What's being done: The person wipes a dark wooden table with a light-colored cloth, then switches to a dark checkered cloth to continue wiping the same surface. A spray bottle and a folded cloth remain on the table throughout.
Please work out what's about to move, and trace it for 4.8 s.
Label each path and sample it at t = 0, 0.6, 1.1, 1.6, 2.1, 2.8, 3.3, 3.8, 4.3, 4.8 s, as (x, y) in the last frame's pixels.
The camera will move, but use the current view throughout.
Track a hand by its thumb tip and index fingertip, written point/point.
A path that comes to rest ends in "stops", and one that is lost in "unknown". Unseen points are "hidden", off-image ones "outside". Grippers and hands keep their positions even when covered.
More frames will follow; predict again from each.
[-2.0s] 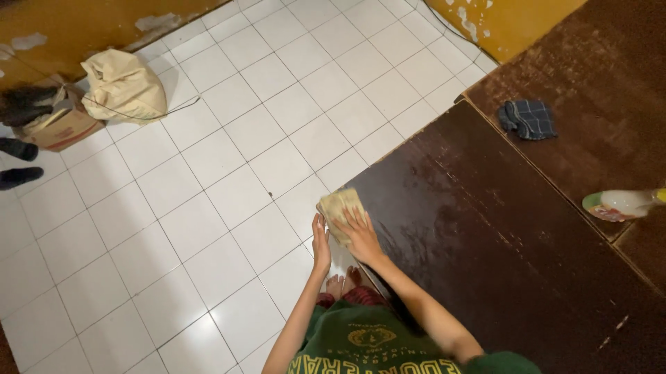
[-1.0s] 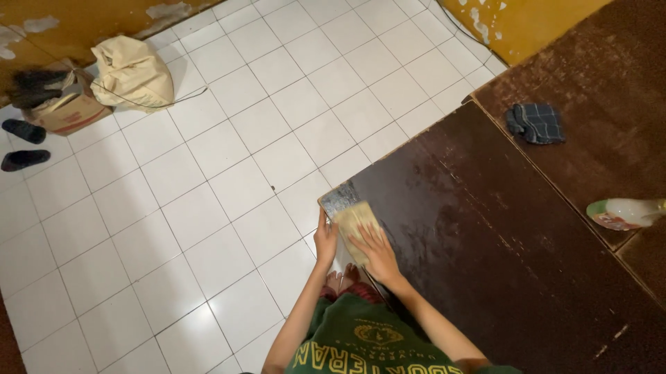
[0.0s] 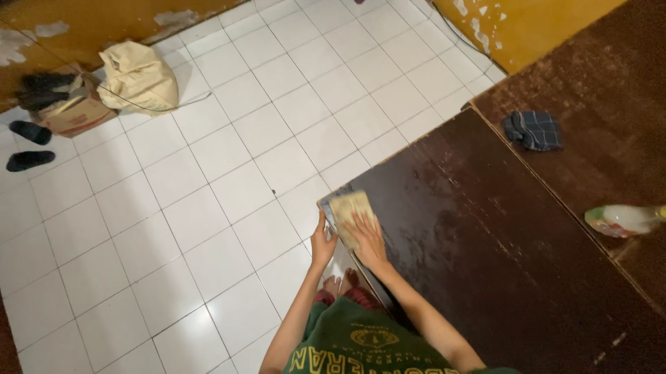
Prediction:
light yellow folded cloth: (353, 217) (354, 223) (358, 220) (352, 222) (365, 197) (365, 198) (367, 184) (420, 166) (461, 189) (407, 199)
left hand: (338, 232)/(321, 209) (320, 211)/(321, 208) (320, 214)/(317, 209) (323, 214)/(317, 210) (344, 208)/(330, 193) (345, 174)/(347, 178) (335, 167)/(342, 171) (346, 168)/(353, 174) (358, 184)/(360, 174) (361, 190)/(364, 175)
right hand: (358, 241)/(342, 220) (360, 249)/(342, 224) (375, 226)/(366, 216) (365, 236)/(350, 225) (364, 212)/(356, 197) (363, 212)/(355, 200) (360, 200)/(359, 182) (404, 182)/(408, 160) (437, 207)/(446, 182) (395, 206)/(402, 198)

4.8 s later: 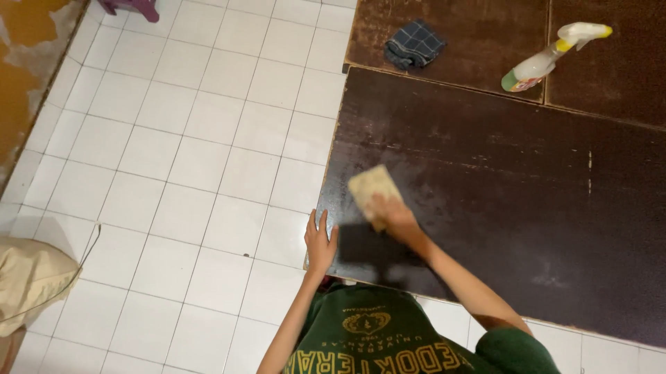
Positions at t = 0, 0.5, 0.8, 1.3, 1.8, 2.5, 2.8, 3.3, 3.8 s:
light yellow folded cloth: (376, 194) (378, 231) (422, 162) (427, 228) (411, 212) (403, 223) (427, 251) (419, 270) (413, 271)
left hand: (336, 224)/(326, 208) (340, 224)/(325, 209) (372, 235)/(356, 217) (391, 246)/(362, 231) (392, 252)/(373, 241) (386, 270)/(349, 279) (382, 279)/(357, 279) (386, 275)/(358, 279) (381, 270)/(357, 279)
right hand: (373, 210)/(371, 196) (384, 250)/(369, 235) (418, 190)/(404, 167) (439, 243)/(420, 233) (415, 236)/(402, 222) (411, 246)/(392, 236) (437, 273)/(419, 268) (430, 287)/(415, 285) (433, 305)/(410, 288)

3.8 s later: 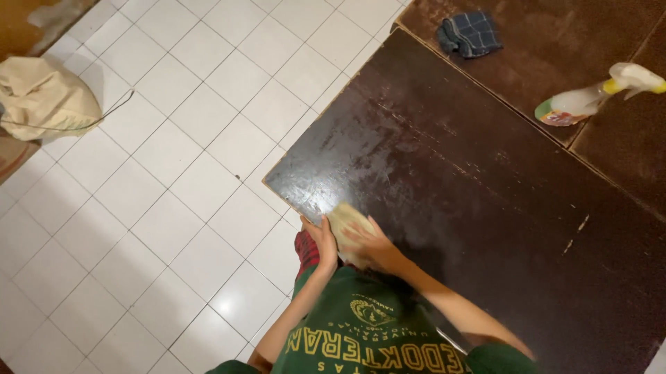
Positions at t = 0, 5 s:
light yellow folded cloth: (352, 233) (555, 292)
left hand: (323, 215)/(301, 216) (470, 289)/(456, 261)
right hand: (353, 269)/(342, 246) (527, 310)/(536, 285)

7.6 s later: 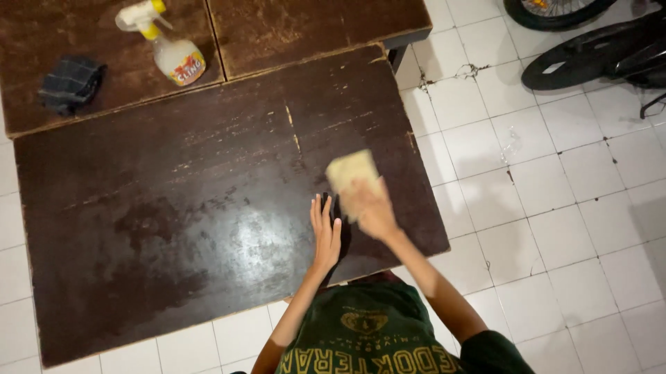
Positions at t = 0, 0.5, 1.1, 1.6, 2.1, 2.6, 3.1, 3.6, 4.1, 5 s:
light yellow folded cloth: (354, 182) (401, 144) (377, 127) (392, 93) (396, 96) (357, 62) (322, 71) (315, 74) (316, 115) (296, 214)
left hand: (336, 218)/(330, 198) (331, 210)/(325, 193) (319, 178)/(315, 163) (321, 148)/(316, 130) (318, 132)/(313, 117) (319, 129)/(316, 119) (314, 129)/(307, 116) (310, 133)/(293, 119) (304, 140)/(291, 127) (284, 238)/(275, 224)
right hand: (360, 209)/(345, 192) (384, 175)/(383, 149) (369, 163)/(359, 135) (381, 127)/(375, 98) (382, 128)/(373, 104) (359, 87)/(349, 71) (322, 98)/(311, 80) (316, 101)/(304, 79) (321, 142)/(305, 123) (314, 235)/(289, 228)

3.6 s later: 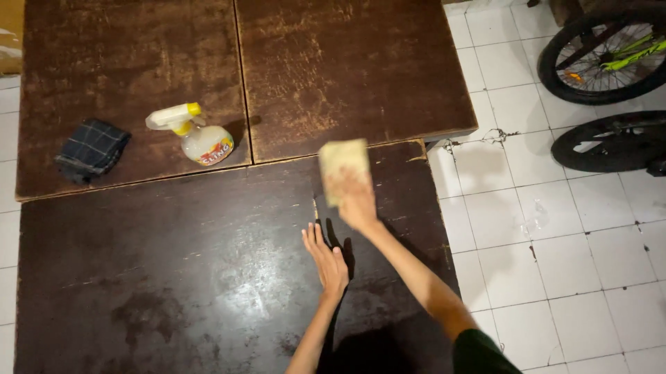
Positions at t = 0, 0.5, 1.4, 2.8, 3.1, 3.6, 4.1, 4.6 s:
light yellow folded cloth: (346, 171) (341, 216) (309, 330) (83, 333) (60, 279) (53, 271) (48, 272) (92, 267)
dark checkered cloth: (92, 150) (92, 150) (92, 150) (92, 150) (92, 150) (88, 145) (132, 241) (88, 318)
left hand: (334, 246)/(318, 224) (328, 255)/(315, 234) (294, 370)/(285, 345) (81, 350)/(79, 332) (41, 301)/(31, 284) (87, 270)/(67, 255) (64, 275)/(60, 259) (62, 264)/(79, 247)
right hand: (343, 197)/(333, 176) (344, 244)/(330, 225) (325, 354)/(299, 347) (87, 347)/(93, 315) (91, 288)/(97, 258) (95, 172)/(91, 149) (136, 256)/(148, 244) (90, 279)/(116, 250)

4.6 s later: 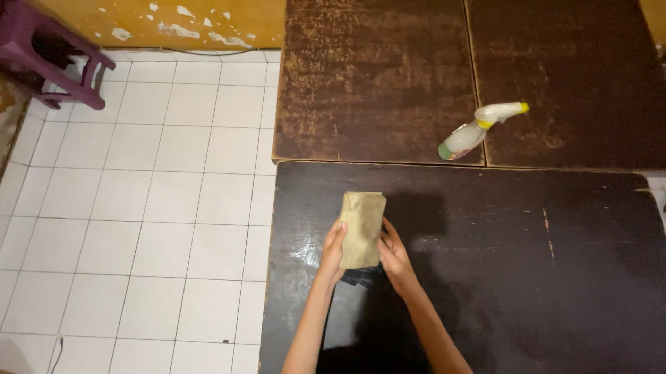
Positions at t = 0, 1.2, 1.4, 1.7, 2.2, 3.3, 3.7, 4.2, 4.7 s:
light yellow folded cloth: (361, 230) (375, 150) stops
dark checkered cloth: (359, 275) (378, 298) (391, 318) (376, 269) (323, 284) outside (267, 369) (307, 343) (317, 333)
left hand: (344, 222)/(346, 210) (367, 278)/(367, 260) (365, 297)/(361, 280) (311, 320)/(308, 307) (279, 373)/(275, 360) outside outside outside outside
right hand: (372, 239)/(381, 219) (369, 288)/(370, 255) (381, 299)/(376, 284) (378, 283)/(362, 266) (328, 308)/(298, 289) outside outside (308, 367)/(286, 352) (315, 358)/(295, 342)

